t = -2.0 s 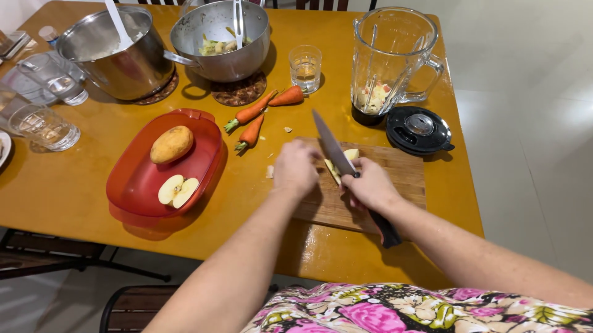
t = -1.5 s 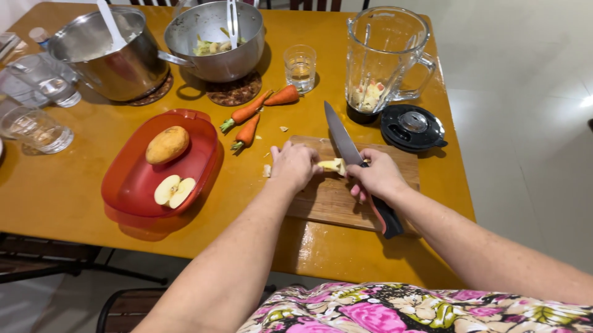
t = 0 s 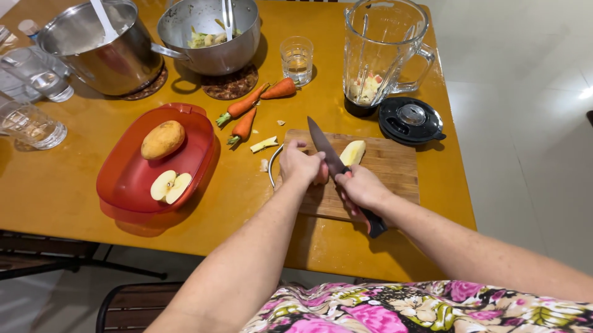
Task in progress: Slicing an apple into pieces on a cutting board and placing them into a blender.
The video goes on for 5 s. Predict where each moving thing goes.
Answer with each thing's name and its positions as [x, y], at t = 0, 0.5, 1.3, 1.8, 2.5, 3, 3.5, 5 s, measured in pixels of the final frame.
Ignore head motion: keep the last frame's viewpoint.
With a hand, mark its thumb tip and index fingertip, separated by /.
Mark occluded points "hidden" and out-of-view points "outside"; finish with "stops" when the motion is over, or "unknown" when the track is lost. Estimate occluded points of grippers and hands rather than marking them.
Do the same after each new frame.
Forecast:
kitchen knife with black and red handle: [339, 168] [342, 165] [326, 162] [337, 165] [336, 165] [329, 167] [338, 167] [336, 174]
red-skinned apple wedge: [321, 170] [319, 160] [313, 157] [314, 156] [315, 156] [315, 158] [308, 157] [309, 157]
left hand: [323, 156]/[303, 146] [319, 151]/[307, 146] [315, 152]/[302, 147] [314, 151]/[304, 144] [315, 152]/[303, 145] [316, 155]/[301, 146] [306, 151]/[304, 144] [311, 168]/[298, 154]
right hand: [336, 177]/[342, 185] [341, 169]/[350, 175] [329, 167]/[338, 166] [337, 171]/[348, 171] [337, 171]/[348, 169] [328, 173]/[339, 171] [336, 171]/[345, 177] [337, 178]/[346, 177]

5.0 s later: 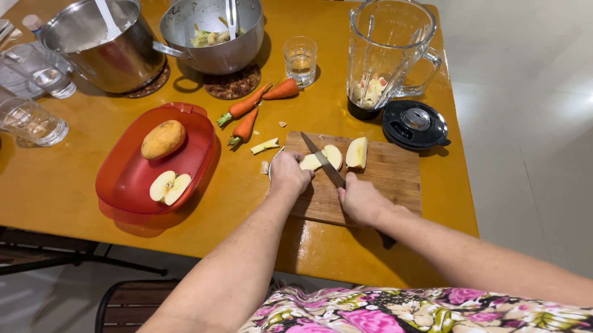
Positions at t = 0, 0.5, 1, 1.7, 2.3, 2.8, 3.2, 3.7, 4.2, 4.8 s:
kitchen knife with black and red handle: [338, 180] [337, 182] [335, 184] [333, 185] [334, 183] [333, 185] [334, 187] [336, 189] [350, 180] [366, 189]
red-skinned apple wedge: [311, 162] [313, 160] [314, 161] [315, 159] [316, 158] [314, 159] [313, 158] [313, 157] [312, 156] [324, 157]
left hand: [313, 174]/[301, 159] [312, 171]/[303, 158] [314, 173]/[303, 160] [311, 171]/[303, 163] [311, 171]/[302, 165] [304, 166]/[301, 161] [303, 165]/[300, 161] [304, 163]/[302, 162] [321, 166]/[302, 140] [324, 165]/[320, 152]
right hand: [338, 185]/[348, 185] [338, 191]/[348, 190] [336, 193]/[345, 194] [334, 191]/[344, 191] [334, 190]/[346, 187] [334, 192]/[344, 194] [335, 195]/[346, 194] [336, 197]/[347, 195] [347, 189]/[356, 196] [362, 196]/[369, 202]

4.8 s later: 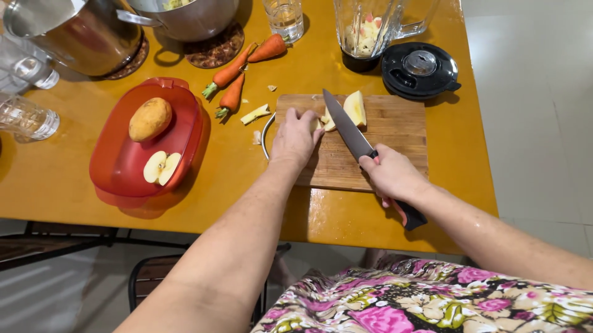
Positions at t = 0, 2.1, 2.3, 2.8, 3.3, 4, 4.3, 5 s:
kitchen knife with black and red handle: [365, 152] [496, 29] [455, 43] [363, 108] [352, 144] [349, 147] [352, 144] [348, 140]
red-skinned apple wedge: [320, 123] [368, 23] stops
red-skinned apple slice: [330, 117] [330, 117] [330, 117] [323, 117] [318, 120] [314, 122] stops
left hand: [321, 131]/[315, 117] outside/[339, 3] [338, 107]/[334, 82] [315, 129]/[325, 116] [316, 134]/[312, 128] [313, 136]/[308, 130] stops
right hand: [361, 159]/[370, 165] [426, 5]/[432, 35] [415, 15]/[427, 47] [364, 119]/[364, 116] [353, 150]/[369, 159] [352, 155]/[367, 154] [355, 151]/[368, 151] [350, 148]/[363, 148]

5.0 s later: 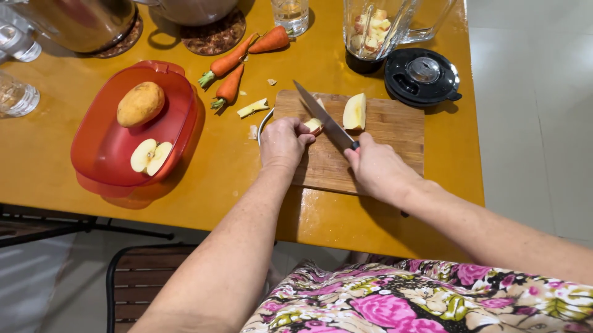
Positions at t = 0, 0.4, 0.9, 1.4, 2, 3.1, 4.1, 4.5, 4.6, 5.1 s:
kitchen knife with black and red handle: [347, 143] [342, 159] [341, 157] [339, 155] [340, 155] [336, 160] [383, 141] [373, 155] [369, 159] [359, 165]
left hand: [313, 138]/[304, 132] [314, 138]/[304, 132] [313, 139]/[307, 132] [308, 139]/[304, 132] [303, 138]/[299, 133] [297, 145]/[296, 125] [315, 137]/[284, 102] [319, 146]/[301, 114] [317, 145]/[304, 110] [319, 134]/[317, 105]
right hand: [348, 152]/[361, 153] [344, 166]/[358, 166] [342, 166]/[357, 164] [343, 163]/[357, 162] [343, 164]/[356, 162] [339, 168]/[355, 165] [386, 157]/[395, 158] [376, 160]/[377, 172] [372, 163]/[371, 175] [362, 168]/[364, 182]

